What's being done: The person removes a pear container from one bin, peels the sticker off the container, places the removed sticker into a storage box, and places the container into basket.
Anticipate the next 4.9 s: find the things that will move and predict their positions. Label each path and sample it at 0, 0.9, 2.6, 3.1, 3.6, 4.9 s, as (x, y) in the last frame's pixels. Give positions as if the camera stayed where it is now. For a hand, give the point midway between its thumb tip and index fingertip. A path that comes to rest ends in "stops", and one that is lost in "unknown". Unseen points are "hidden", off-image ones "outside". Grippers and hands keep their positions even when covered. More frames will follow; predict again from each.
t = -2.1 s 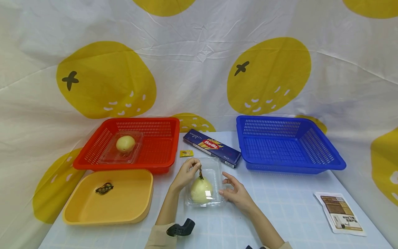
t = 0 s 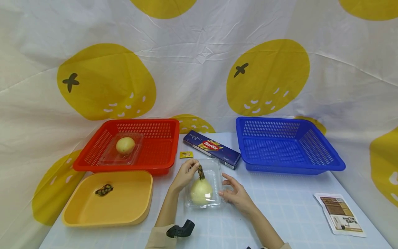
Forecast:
black and gold sticker: (201, 172) (194, 173) (116, 202) stops
left hand: (198, 168) (190, 168) (107, 198) (110, 197) (113, 196) (162, 180)

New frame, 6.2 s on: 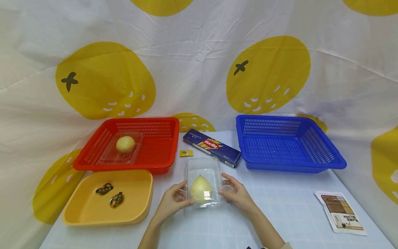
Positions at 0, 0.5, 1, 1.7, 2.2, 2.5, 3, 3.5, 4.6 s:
clear plastic container with pear: (203, 182) (203, 179) (197, 161) (178, 136) (164, 132) (159, 133) (153, 136) (151, 140) (153, 142)
left hand: (189, 193) (187, 190) (179, 172) (159, 145) (145, 139) (140, 140) (132, 143) (131, 145) (135, 149)
right hand: (220, 184) (220, 183) (215, 167) (192, 138) (177, 133) (171, 132) (163, 138) (161, 141) (156, 145)

